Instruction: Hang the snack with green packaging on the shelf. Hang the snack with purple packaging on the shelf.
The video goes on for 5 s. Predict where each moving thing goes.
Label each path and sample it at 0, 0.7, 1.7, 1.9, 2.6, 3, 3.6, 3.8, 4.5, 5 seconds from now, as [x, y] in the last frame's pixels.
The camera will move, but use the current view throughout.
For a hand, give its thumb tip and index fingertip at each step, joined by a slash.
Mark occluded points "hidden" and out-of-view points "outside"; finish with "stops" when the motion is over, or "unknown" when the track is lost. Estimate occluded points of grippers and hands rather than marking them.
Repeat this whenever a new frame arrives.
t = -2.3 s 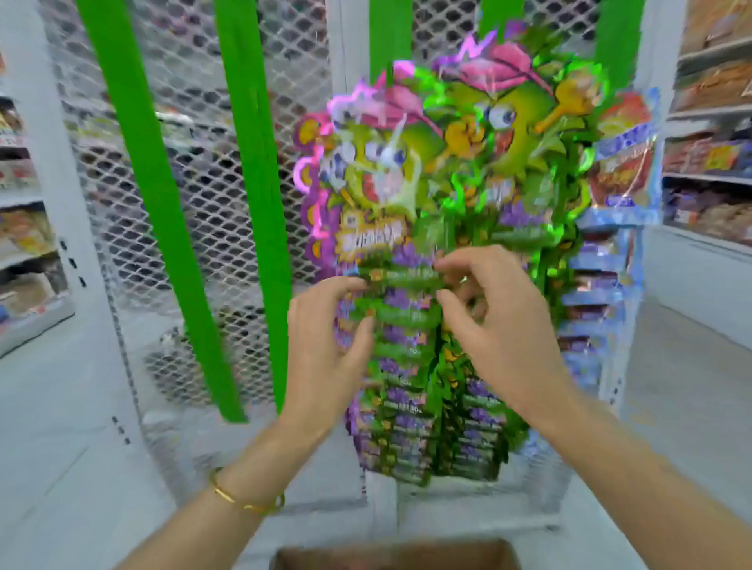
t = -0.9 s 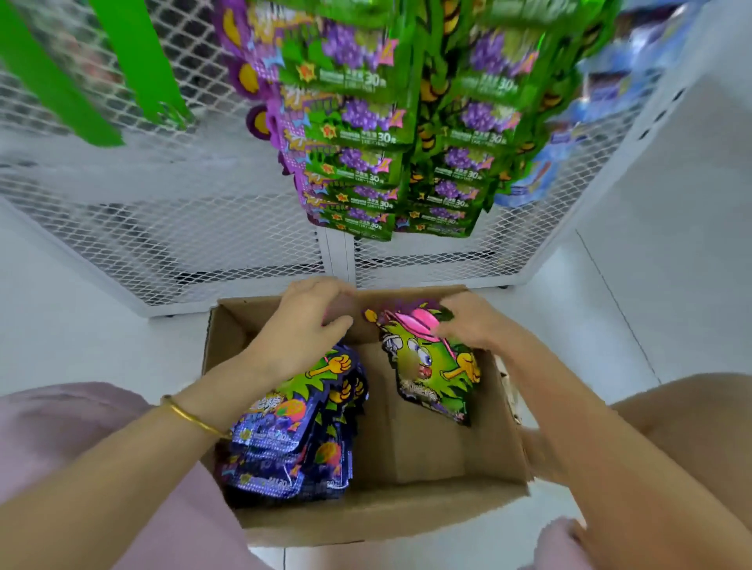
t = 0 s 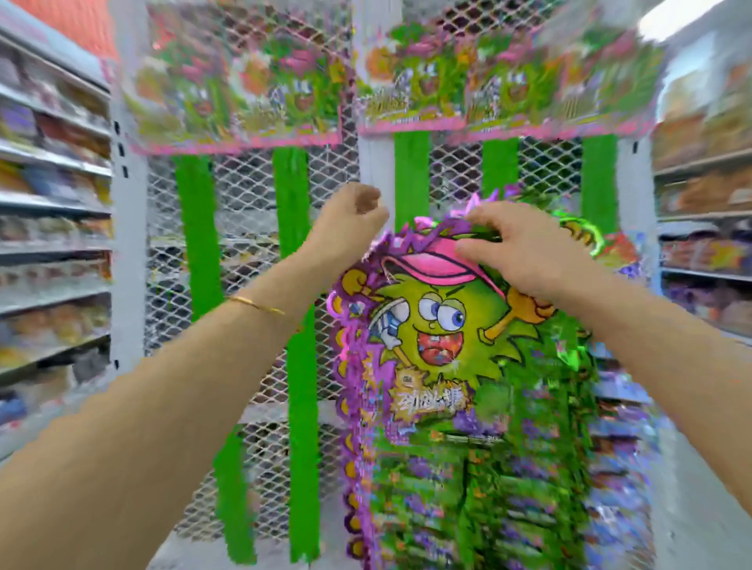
green grape candy packet: [439, 337] [434, 259] [419, 280] [410, 311] hidden hidden hidden hidden hidden hidden
left hand: [384, 208]/[380, 193] [372, 138]/[396, 170] [369, 227]/[365, 201] [354, 449]/[350, 413] outside outside outside outside [284, 556]/[288, 538] [306, 563]/outside
right hand: [450, 241]/[457, 232] [412, 145]/[420, 144] [434, 200]/[449, 175] [420, 361]/[419, 328] outside outside outside outside outside outside

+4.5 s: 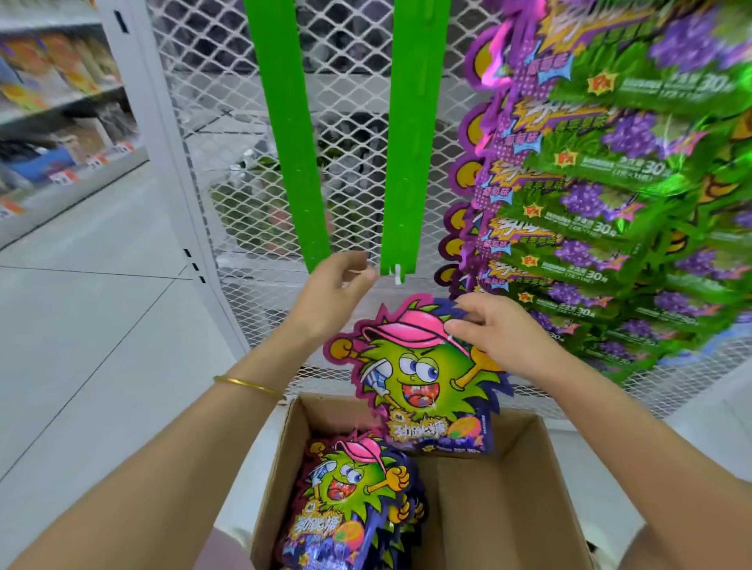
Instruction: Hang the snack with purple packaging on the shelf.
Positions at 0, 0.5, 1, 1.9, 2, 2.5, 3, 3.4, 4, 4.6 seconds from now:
purple cartoon candy packet: [421, 382] [430, 383] [431, 370] [411, 355] [406, 336] [398, 324] [400, 318] [400, 318] [400, 318] hidden
purple cartoon candy packet: [343, 499] [343, 499] [343, 499] [343, 499] [343, 499] [343, 499] [335, 504] [342, 501] [386, 454] [430, 359]
left hand: [375, 264]/[375, 252] [400, 273]/[391, 281] [390, 277]/[386, 291] [389, 279]/[392, 287] [381, 281]/[390, 281] [348, 355]/[358, 322] [302, 421]/[314, 396] [302, 418]/[312, 395] [379, 376]/[373, 378] [411, 208]/[403, 198]
right hand: [439, 319]/[451, 321] [437, 312]/[459, 320] [441, 280]/[466, 302] [431, 296]/[469, 320] [432, 297]/[458, 321] [431, 352]/[421, 330] [374, 483]/[399, 458] [401, 471]/[398, 459] [442, 403]/[435, 381] [436, 291]/[438, 290]

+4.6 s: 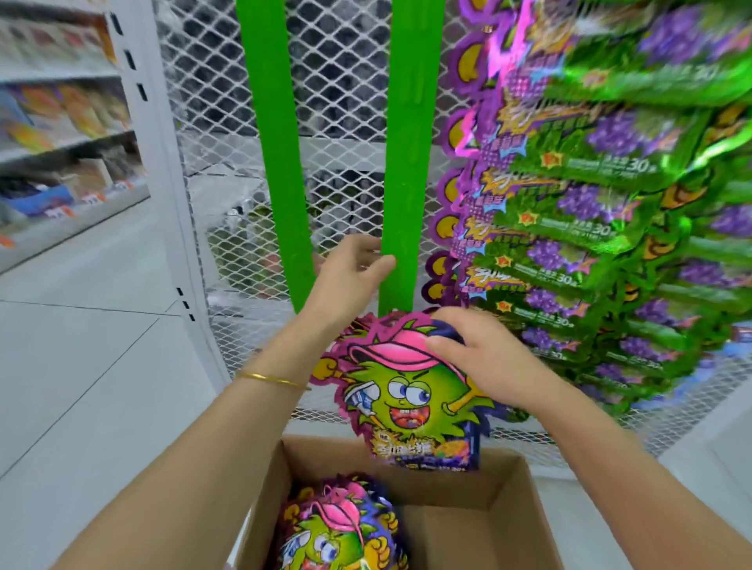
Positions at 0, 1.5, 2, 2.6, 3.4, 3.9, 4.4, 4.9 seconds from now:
purple cartoon candy packet: [411, 400] [378, 355] [354, 348] [354, 348] hidden hidden hidden hidden
purple cartoon candy packet: [327, 543] [327, 543] outside outside [431, 417] [432, 345] [428, 368] [421, 356]
left hand: [395, 256]/[388, 246] [342, 318]/[341, 287] [290, 464]/[298, 441] [300, 478]/[307, 437] [399, 221]/[379, 200] [428, 215]/[418, 231] [408, 210]/[396, 240] [410, 212]/[397, 247]
right hand: [417, 333]/[419, 332] [431, 340]/[437, 309] [359, 549]/[384, 529] [358, 515]/[350, 496] [432, 316]/[456, 332] [437, 252]/[469, 264] [437, 262]/[467, 277] [429, 252]/[449, 265]

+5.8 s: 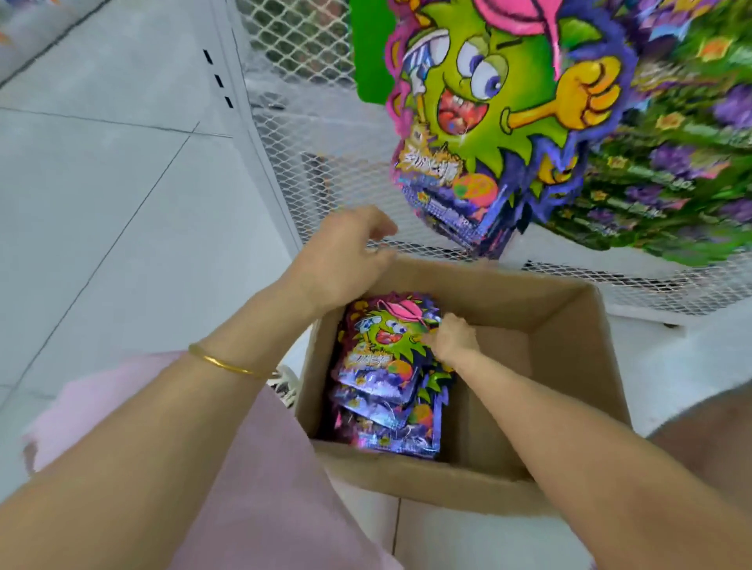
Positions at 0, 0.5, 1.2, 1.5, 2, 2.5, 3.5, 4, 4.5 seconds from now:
purple cartoon candy packet: [385, 347] [382, 354] [473, 289] [571, 164] [596, 41] [639, 22] [521, 52] stops
purple cartoon candy packet: hidden hidden [497, 429] [497, 429] [497, 429] [497, 429] [497, 429] [369, 345] [367, 340]
left hand: [391, 237]/[394, 214] [383, 252]/[387, 231] [462, 210]/[446, 215] outside outside outside [396, 239]/[399, 220] [364, 245]/[372, 235] [366, 267]/[370, 248]
right hand: [418, 332]/[444, 328] [427, 324]/[429, 316] [523, 230]/[528, 205] [640, 35]/[623, 26] outside outside [447, 285]/[436, 267] [409, 342]/[433, 324] [412, 320]/[410, 312]

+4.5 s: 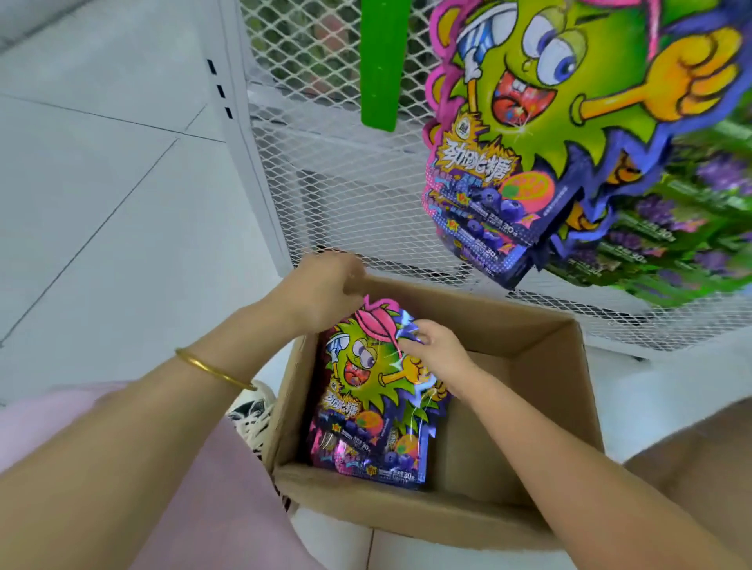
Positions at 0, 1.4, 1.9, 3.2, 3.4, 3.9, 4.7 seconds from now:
purple cartoon candy packet: [364, 374] outside outside [491, 135] stops
purple cartoon candy packet: hidden hidden hidden [385, 397] [386, 394] [464, 396] [546, 239]
left hand: [359, 290]/[363, 271] outside outside [410, 320]/[419, 313] [420, 319]/[429, 315] [457, 375]/[454, 341] outside
right hand: [399, 344]/[398, 336] outside outside [456, 408]/[460, 351] [452, 385]/[453, 351] [458, 364]/[462, 355] [683, 89]/[709, 60]

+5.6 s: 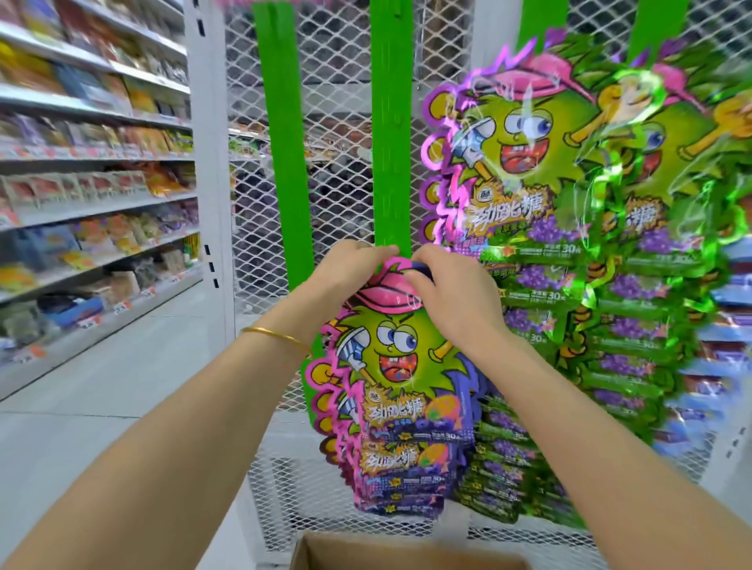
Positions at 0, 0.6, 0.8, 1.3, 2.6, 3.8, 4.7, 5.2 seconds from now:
purple cartoon candy packet: [397, 358] [388, 381] [381, 377] [381, 417] [381, 417] [381, 417] hidden hidden
purple cartoon candy packet: outside outside outside outside outside [398, 322] [383, 337] [391, 377]
left hand: [399, 246]/[382, 271] [396, 266]/[385, 276] [375, 328]/[356, 286] outside/[378, 558] outside [394, 198]/[374, 224] [375, 295]/[358, 251] outside/[361, 561]
right hand: [404, 261]/[410, 257] [401, 304]/[415, 290] [436, 343]/[437, 315] outside outside [398, 217]/[404, 213] [438, 305]/[431, 277] outside

